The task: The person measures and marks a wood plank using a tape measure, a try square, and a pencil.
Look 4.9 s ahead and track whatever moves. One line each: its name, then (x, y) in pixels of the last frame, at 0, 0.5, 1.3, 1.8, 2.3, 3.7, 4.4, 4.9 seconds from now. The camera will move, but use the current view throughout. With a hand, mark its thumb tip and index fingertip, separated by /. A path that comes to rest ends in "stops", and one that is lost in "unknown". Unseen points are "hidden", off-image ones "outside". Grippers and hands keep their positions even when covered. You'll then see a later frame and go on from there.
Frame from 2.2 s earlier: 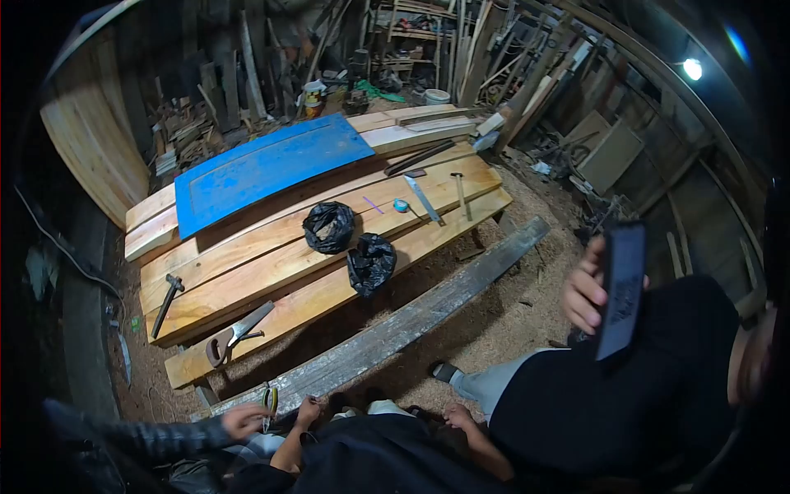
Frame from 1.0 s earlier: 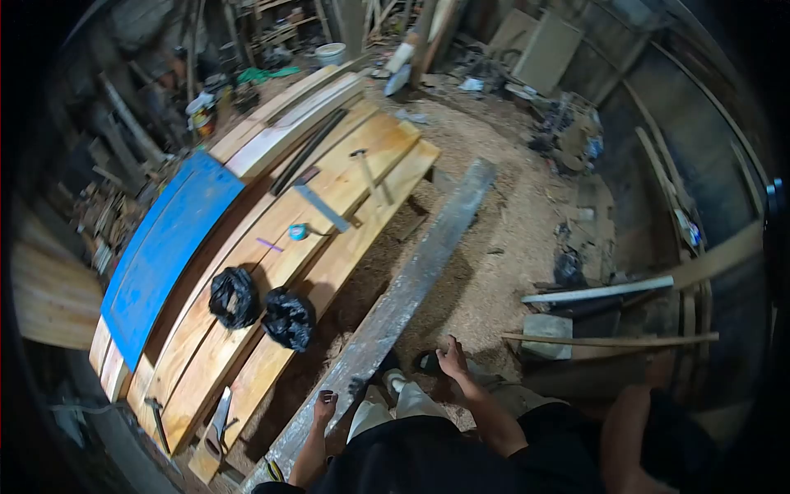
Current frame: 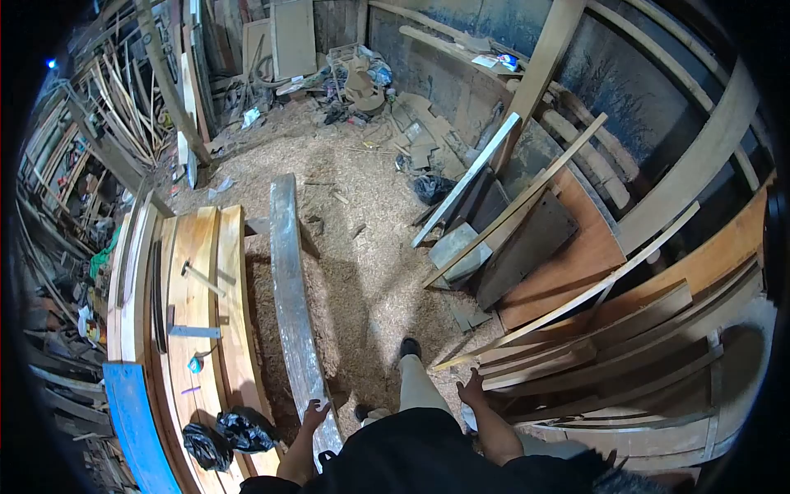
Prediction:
white wooden plank: (467, 180) (467, 180) (467, 180) (467, 180) (470, 190) (395, 159) (244, 167) (282, 238)
left hand: (332, 404)/(317, 400) (383, 293)/(370, 279) (407, 203)/(397, 202) (458, 133)/(457, 128) (510, 126)/(510, 112) (408, 75)/(394, 79) (154, 91)/(153, 114) (200, 341)/(175, 325)
right hand: (455, 383)/(473, 367) (505, 272)/(520, 252) (507, 189)/(525, 180) (511, 135)/(524, 128) (517, 124)/(523, 112) (412, 166)/(418, 143) (340, 188)/(336, 172) (333, 184)/(321, 168)

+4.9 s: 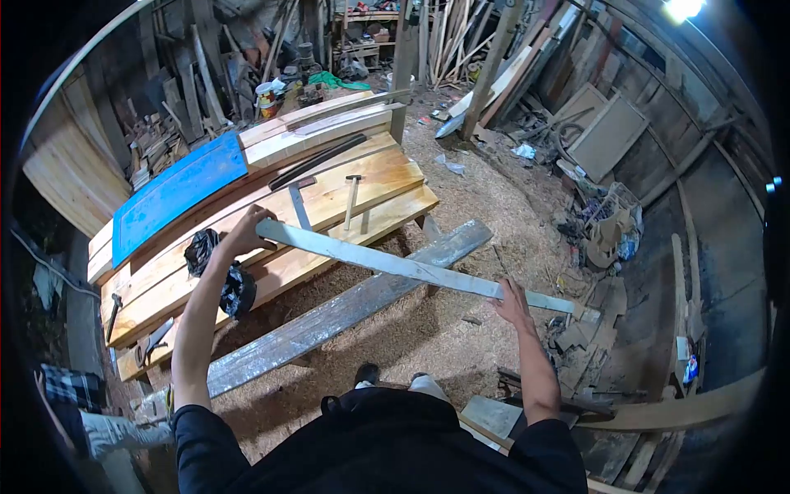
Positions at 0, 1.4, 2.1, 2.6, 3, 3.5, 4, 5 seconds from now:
white wooden plank: (420, 270) (403, 290) (391, 291) (383, 294) stops
turquoise tape measure: (272, 225) (272, 225) (272, 225) (272, 225) (272, 225) (272, 225) (272, 225) (248, 231)
left hand: (274, 249)/(275, 219) (310, 333)/(309, 319) (316, 335)/(313, 320) (362, 409)/(363, 409) (345, 426)/(347, 428) (292, 386)/(287, 387) (257, 261)/(254, 259) (251, 225)/(245, 230)
right hand: (490, 300)/(500, 280) (442, 270)/(433, 259) (429, 270)/(419, 257) (460, 319)/(460, 321) (440, 333)/(440, 331) (401, 302)/(412, 285) (310, 243)/(314, 226) (258, 237)/(253, 223)

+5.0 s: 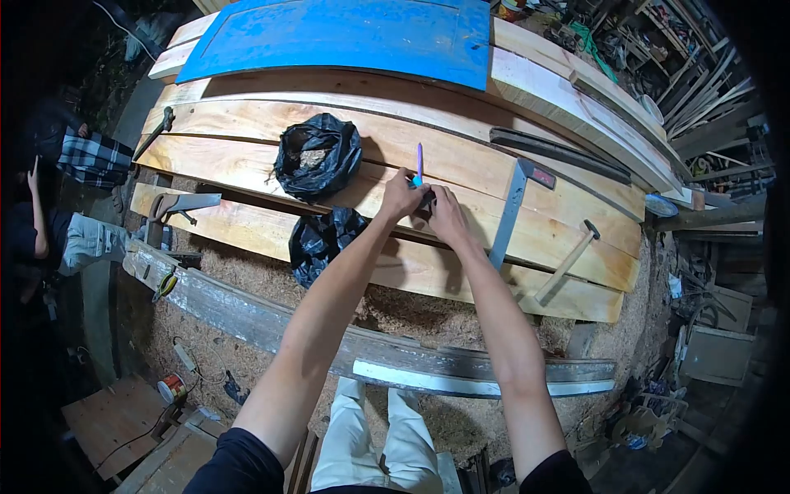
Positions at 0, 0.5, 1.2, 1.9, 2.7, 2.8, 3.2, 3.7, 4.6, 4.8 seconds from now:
turquoise tape measure: (416, 184) (374, 185) (449, 280) outside outside outside outside outside outside outside
purple pencil: (420, 159) (420, 155) (482, 267) (490, 473) outside outside outside outside outside (426, 489)
left hand: (431, 186)/(411, 178) (380, 178)/(369, 172) (463, 265)/(441, 248) outside/(438, 484) outside outside outside outside outside outside/(353, 493)
right hand: (427, 212)/(435, 183) (413, 170)/(425, 158) (448, 318)/(486, 260) outside/(466, 493) outside outside outside outside outside outside

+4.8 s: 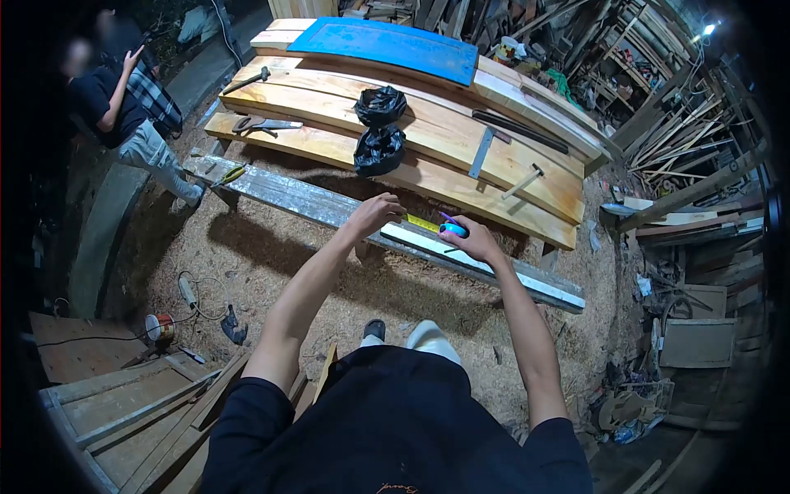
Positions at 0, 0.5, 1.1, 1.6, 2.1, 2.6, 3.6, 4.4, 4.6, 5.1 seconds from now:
turquoise tape measure: (453, 230) (453, 230) (443, 241) (444, 241) (443, 241) (444, 242) (445, 244) (483, 258) (493, 262) (514, 270)
purple pencil: (449, 219) (453, 221) (444, 235) (445, 236) (445, 237) (446, 237) (445, 237) (484, 253) (494, 256) (516, 264)
left hand: (400, 221)/(403, 212) (390, 219)/(391, 214) (376, 226)/(378, 221) (381, 227)/(382, 222) (383, 225)/(383, 221) (385, 223)/(383, 223) (406, 243)/(407, 232) stops
right hand: (441, 237)/(450, 225) (446, 237)/(450, 222) (437, 247)/(443, 238) (439, 248)/(443, 238) (438, 248)/(443, 238) (438, 249)/(443, 239) (438, 248)/(445, 242) (478, 264)/(482, 257) (487, 266)/(491, 259) (511, 274)/(512, 267)

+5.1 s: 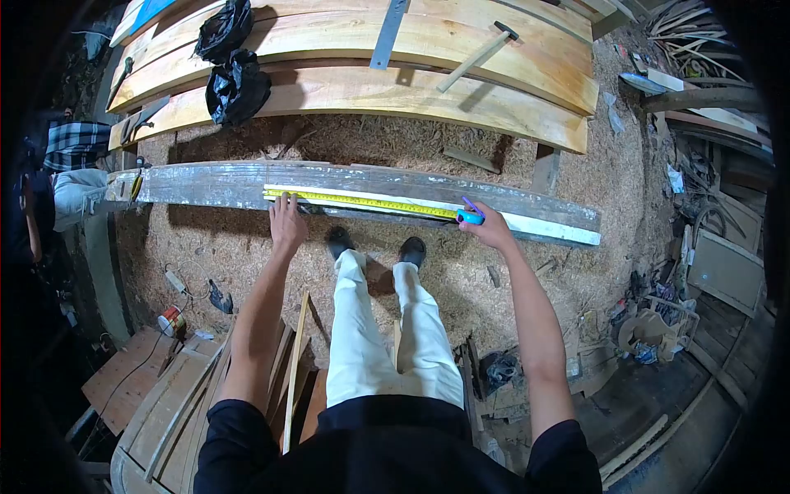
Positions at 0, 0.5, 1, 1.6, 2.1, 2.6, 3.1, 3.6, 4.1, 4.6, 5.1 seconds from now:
turquoise tape measure: (469, 217) (477, 217) (476, 219) (482, 221) (508, 232) (536, 233) (566, 240) (571, 241) (590, 246) (607, 249) (619, 250)
purple pencil: (473, 206) (476, 207) (479, 209) (485, 210) (511, 220) (539, 222) (571, 231) (576, 232) (592, 236) (610, 241) (621, 241)
left hand: (296, 217)/(292, 194) (301, 218)/(293, 193) (368, 225)/(367, 201) (393, 231)/(395, 208) (393, 231)/(396, 209) (396, 232)/(396, 201) (394, 236)/(396, 202) unknown

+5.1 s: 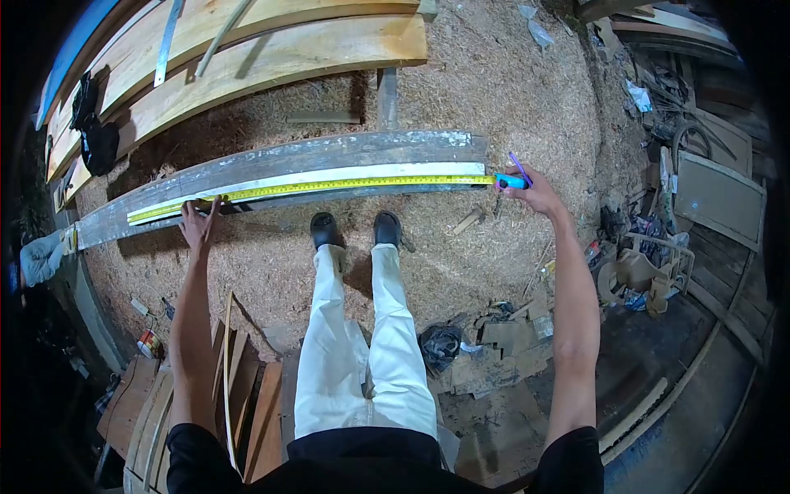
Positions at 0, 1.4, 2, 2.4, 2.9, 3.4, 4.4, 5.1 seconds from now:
turquoise tape measure: (511, 182) (500, 177) (499, 179) (460, 177) (364, 182) (308, 186) (229, 196) (181, 207)
purple pencil: (520, 168) (507, 164) (508, 165) (472, 160) (372, 163) (310, 168) (219, 185) (179, 193)
left hand: (219, 201)/(194, 201) (220, 200)/(194, 200) (218, 201)/(196, 200) (204, 212)/(196, 202) (199, 227)/(191, 201) (198, 232)/(187, 202) (184, 230)/(182, 205) (171, 231)/(173, 215)
right hand: (505, 195)/(507, 173) (495, 192)/(497, 170) (493, 193)/(495, 171) (456, 192)/(460, 168) (358, 198)/(369, 172) (300, 204)/(312, 176) (215, 214)/(226, 191) (177, 220)/(185, 203)

